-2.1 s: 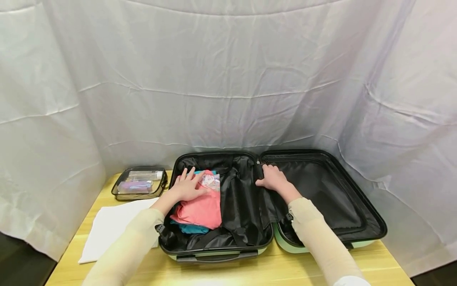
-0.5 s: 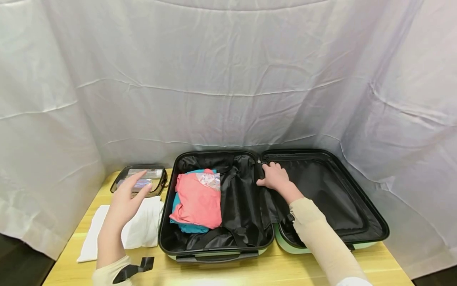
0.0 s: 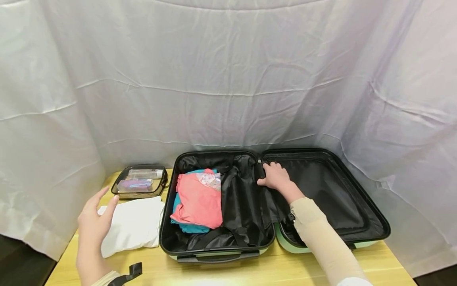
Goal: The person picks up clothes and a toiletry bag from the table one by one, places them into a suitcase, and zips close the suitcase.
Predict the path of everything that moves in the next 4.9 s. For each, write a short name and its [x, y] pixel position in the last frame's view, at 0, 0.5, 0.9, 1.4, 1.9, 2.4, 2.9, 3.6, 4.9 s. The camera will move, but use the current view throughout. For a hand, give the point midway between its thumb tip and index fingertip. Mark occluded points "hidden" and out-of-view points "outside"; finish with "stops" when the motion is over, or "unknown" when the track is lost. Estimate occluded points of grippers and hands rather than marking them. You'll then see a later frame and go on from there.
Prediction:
folded white garment: [124, 226] [124, 226] [124, 226] [124, 226] [124, 226] [125, 226] [125, 226] [124, 225] [118, 215]
left hand: [113, 191] [100, 207] [104, 215] [110, 221] [114, 220] [121, 223] [120, 225] [116, 220] [111, 208]

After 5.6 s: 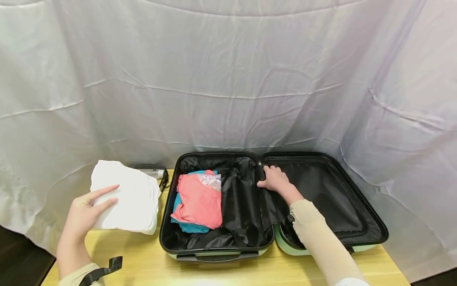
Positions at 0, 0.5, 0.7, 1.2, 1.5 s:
folded white garment: [124, 198] [130, 184] [135, 179] [146, 166] [156, 162]
left hand: [120, 191] [125, 178] [129, 172] [142, 157] [154, 153]

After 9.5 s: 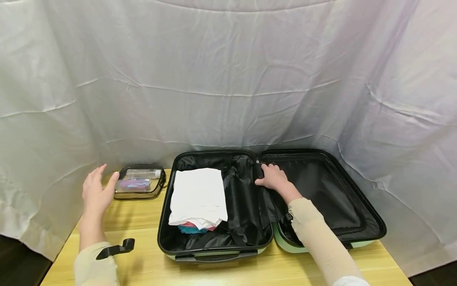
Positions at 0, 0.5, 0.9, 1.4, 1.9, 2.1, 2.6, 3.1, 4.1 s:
left hand: [111, 168] [111, 166] [116, 165] [121, 170] [126, 175] [126, 176] [125, 180] [125, 180] [131, 177]

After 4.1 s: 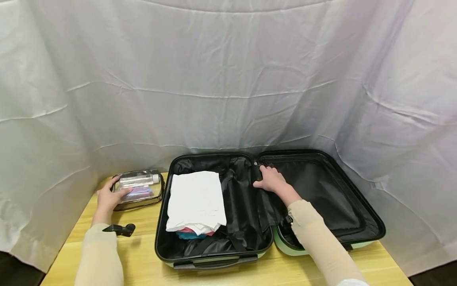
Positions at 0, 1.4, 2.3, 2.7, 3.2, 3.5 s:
clear toiletry bag with black trim: [136, 189] [133, 188] [126, 182] [124, 176] [128, 168] [131, 164]
left hand: [127, 182] [120, 180] [109, 174] [108, 168] [110, 158] [113, 153]

